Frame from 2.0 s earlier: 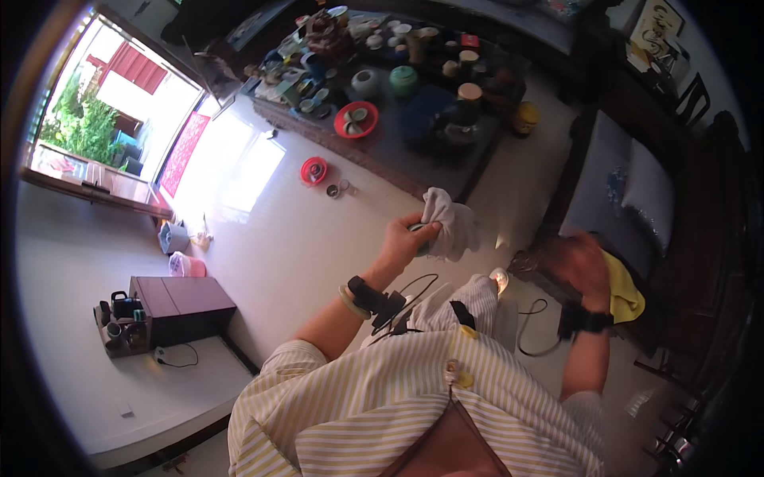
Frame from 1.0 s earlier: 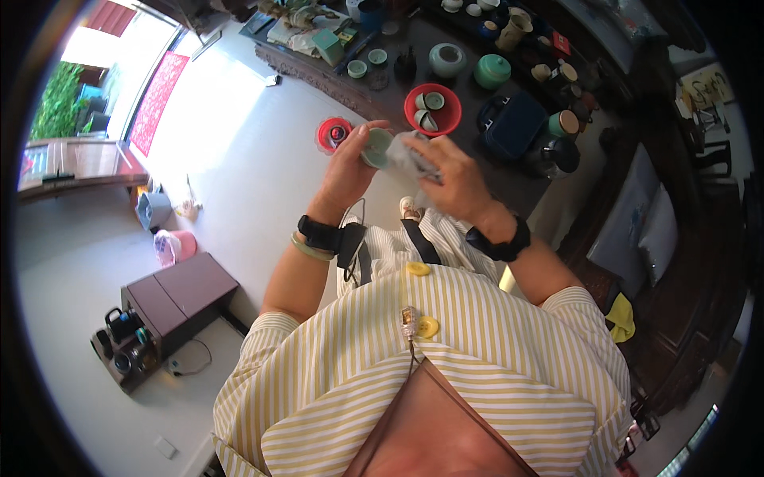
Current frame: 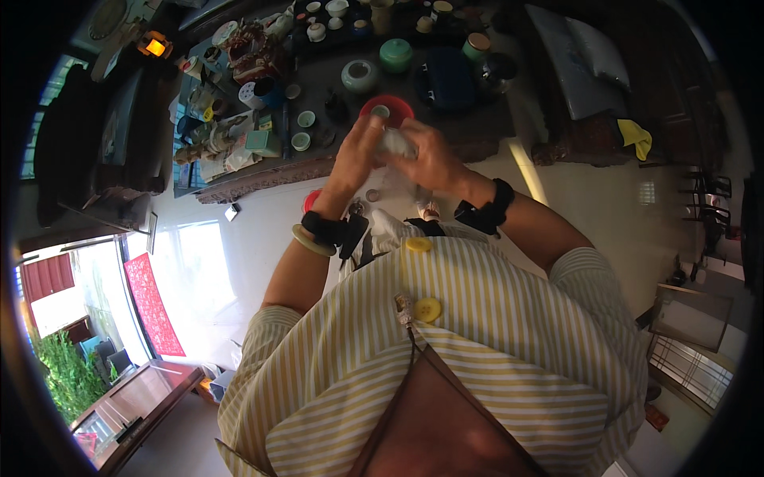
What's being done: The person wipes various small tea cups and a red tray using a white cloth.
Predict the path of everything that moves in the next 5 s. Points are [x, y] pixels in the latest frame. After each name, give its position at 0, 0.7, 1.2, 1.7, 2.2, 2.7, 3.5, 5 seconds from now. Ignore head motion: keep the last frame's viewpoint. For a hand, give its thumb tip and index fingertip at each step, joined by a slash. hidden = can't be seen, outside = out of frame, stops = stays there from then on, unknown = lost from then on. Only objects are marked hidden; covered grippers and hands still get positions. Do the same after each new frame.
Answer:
white cloth: [398, 144] [396, 152] [406, 165] [417, 147] [403, 187] [417, 145] [419, 156] [398, 181]
small pale green tea cup: [375, 151] [385, 145] [387, 161] [383, 171] [385, 165] [388, 159] [387, 163] hidden
left hand: [369, 120]/[387, 132] [385, 117]/[398, 136] [392, 136]/[408, 159] [373, 136]/[402, 160] [394, 141]/[409, 153] [360, 117]/[407, 136] [373, 126]/[399, 145] [394, 148]/[413, 160]
right hand: [384, 160]/[388, 140] [398, 174]/[398, 155] [417, 179]/[409, 162] [431, 167]/[415, 145] [417, 190]/[399, 177] [427, 158]/[397, 154] [421, 177]/[403, 172] [400, 195]/[405, 178]

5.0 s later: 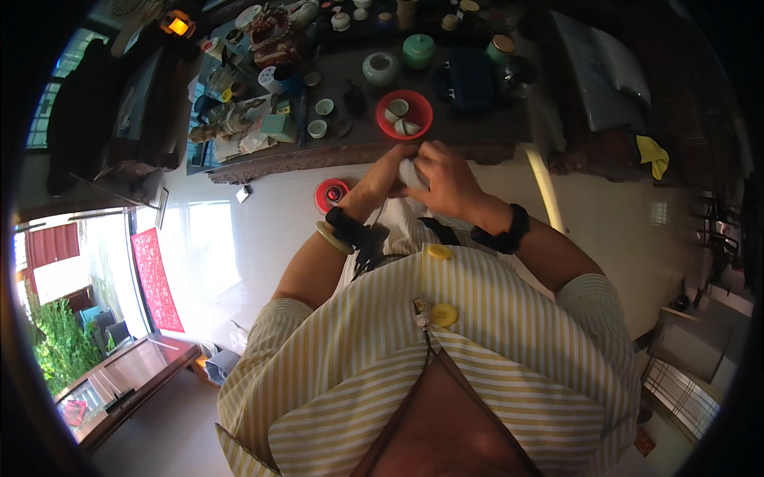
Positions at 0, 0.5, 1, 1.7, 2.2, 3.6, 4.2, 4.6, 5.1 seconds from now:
white cloth: [411, 175] [389, 201] [374, 210] [377, 201] [365, 161] [513, 177] [502, 174] [452, 115] [402, 109]
small pale green tea cup: hidden hidden [355, 189] [357, 187] [330, 160] [322, 116] [323, 106] stops
small pale green tea cup: [411, 129] [411, 129] [411, 129] [411, 129] [411, 129] [411, 129] [413, 132] [421, 105] [385, 83]
left hand: [409, 142]/[427, 156] [395, 157]/[408, 170] [368, 208]/[380, 172] [353, 191]/[384, 181] [316, 157]/[364, 155] [316, 116]/[312, 120] [412, 136]/[414, 134] [412, 114]/[416, 111] [388, 88]/[385, 73]
right hand: [412, 190]/[418, 173] [401, 207]/[402, 198] [380, 217]/[368, 207] [380, 201]/[370, 193] [384, 165]/[362, 145] [516, 168]/[511, 164] [502, 167]/[498, 159] [461, 128]/[453, 99] [403, 114]/[394, 93]

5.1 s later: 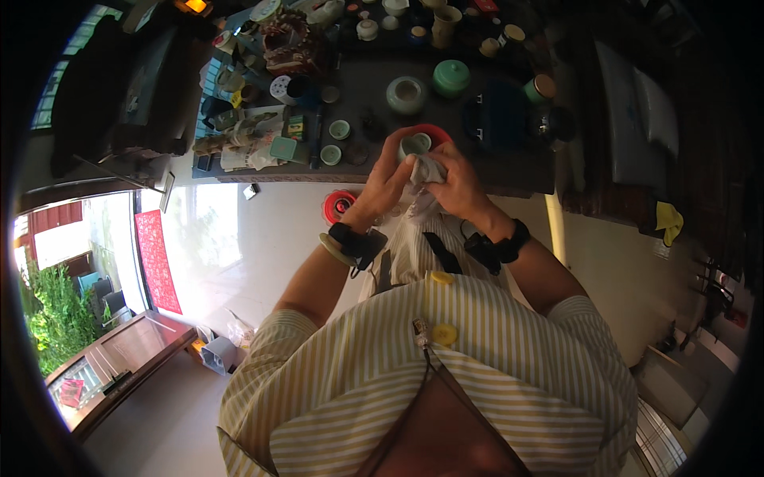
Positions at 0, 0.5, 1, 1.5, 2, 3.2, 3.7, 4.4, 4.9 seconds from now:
white cloth: [425, 179] [401, 210] [398, 213] [393, 216] [381, 219] [381, 218] [408, 178] [390, 212] [422, 196]
small pale green tea cup: [411, 149] [392, 182] [388, 176] [380, 179] [381, 180] hidden [377, 187] [386, 188] [391, 192]
left hand: [413, 158]/[412, 133] [385, 170]/[403, 173] [385, 171]/[398, 176] [385, 175]/[395, 178] [373, 172]/[390, 177] [369, 170]/[382, 179] [359, 160]/[388, 175] [381, 163]/[395, 176] [386, 167]/[403, 175]
right hand: [425, 184]/[419, 159] [420, 216]/[403, 200] [411, 226]/[402, 210] [403, 223]/[397, 208] [393, 224]/[385, 207] [395, 222]/[381, 205] [404, 190]/[407, 164] [391, 220]/[393, 204] [403, 219]/[402, 208]

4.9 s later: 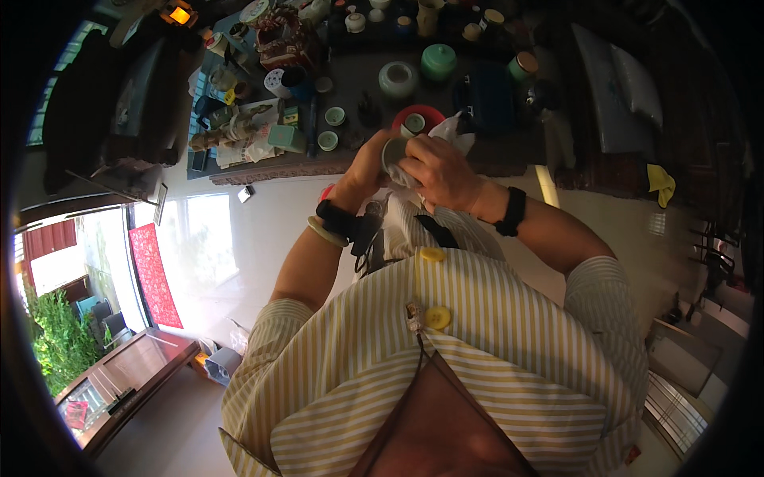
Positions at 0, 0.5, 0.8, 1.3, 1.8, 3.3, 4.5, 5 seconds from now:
white cloth: [427, 153] [445, 138] [433, 161] [443, 152] [497, 176] [501, 161] [440, 138] [439, 144]
small pale green tea cup: [396, 155] [393, 167] [375, 161] [354, 154] [341, 150] [328, 140] stops
small pale green tea cup: hidden hidden hidden [415, 143] [415, 143] [421, 145] [434, 105] [432, 111]
left hand: [390, 131]/[406, 140] [402, 135]/[414, 150] [401, 133]/[408, 151] [399, 147]/[413, 160] [337, 154]/[333, 151] [413, 149]/[405, 151] [436, 102]/[440, 103] [440, 113]/[438, 114]
right hand: [411, 176]/[409, 165] [423, 177]/[412, 167] [418, 175]/[414, 169] [423, 180]/[409, 176] [506, 173]/[496, 163] [514, 162]/[507, 152] [438, 146]/[435, 123] [446, 151]/[438, 127]

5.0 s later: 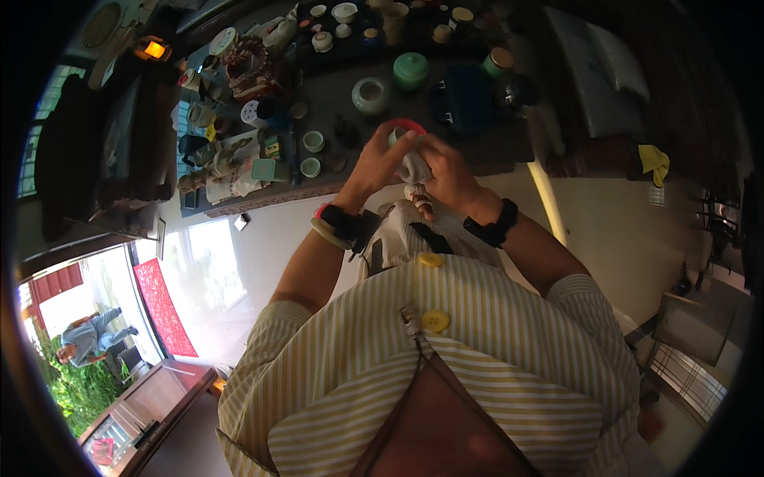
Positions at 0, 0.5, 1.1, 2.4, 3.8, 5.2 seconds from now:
white cloth: [413, 168] [410, 182] [397, 200] [397, 170] [374, 174] [486, 188]
small pale green tea cup: [400, 138] [388, 146] [377, 176] [363, 178] hidden [312, 172]
left hand: [409, 138]/[409, 135] [393, 140]/[400, 146] [377, 147]/[392, 160] [359, 146]/[385, 171] [346, 130]/[400, 131] [306, 170]/[301, 173]
right hand: [422, 173]/[409, 151] [413, 180]/[400, 160] [402, 197]/[391, 179] [405, 193]/[385, 160] [393, 189]/[370, 159] [495, 182]/[497, 176]

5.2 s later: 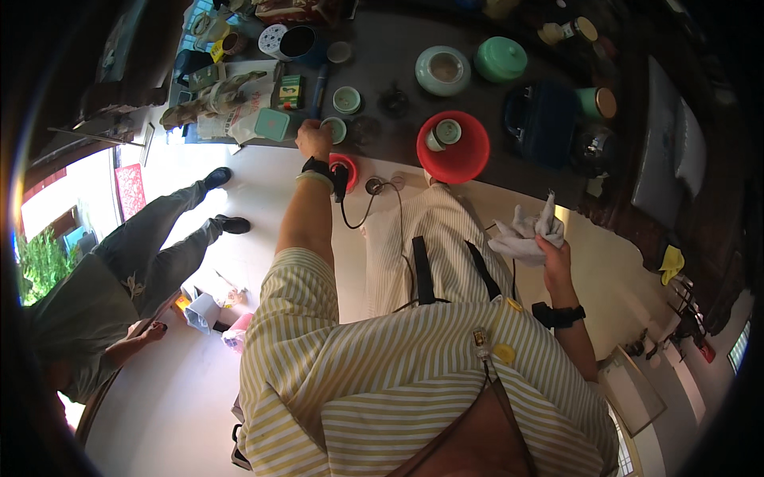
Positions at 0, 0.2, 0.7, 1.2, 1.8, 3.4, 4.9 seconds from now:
white cloth: [525, 235] [528, 240] [530, 243] [537, 244] [516, 221] [357, 347] [384, 317]
small pale green tea cup: [448, 131] [448, 131] [448, 131] [448, 133] [458, 156] hidden [368, 297]
left hand: [326, 125]/[319, 125] [326, 126]/[316, 127] [450, 151]/[445, 129] [448, 139]/[447, 124] [461, 173]/[459, 134] [347, 286]/[371, 278] [370, 286]/[392, 279]
right hand: [538, 236]/[540, 227] [539, 240]/[542, 230] [541, 252]/[545, 237] [546, 255]/[548, 242] [548, 215]/[535, 195] [368, 352]/[357, 348] [396, 330]/[394, 325]

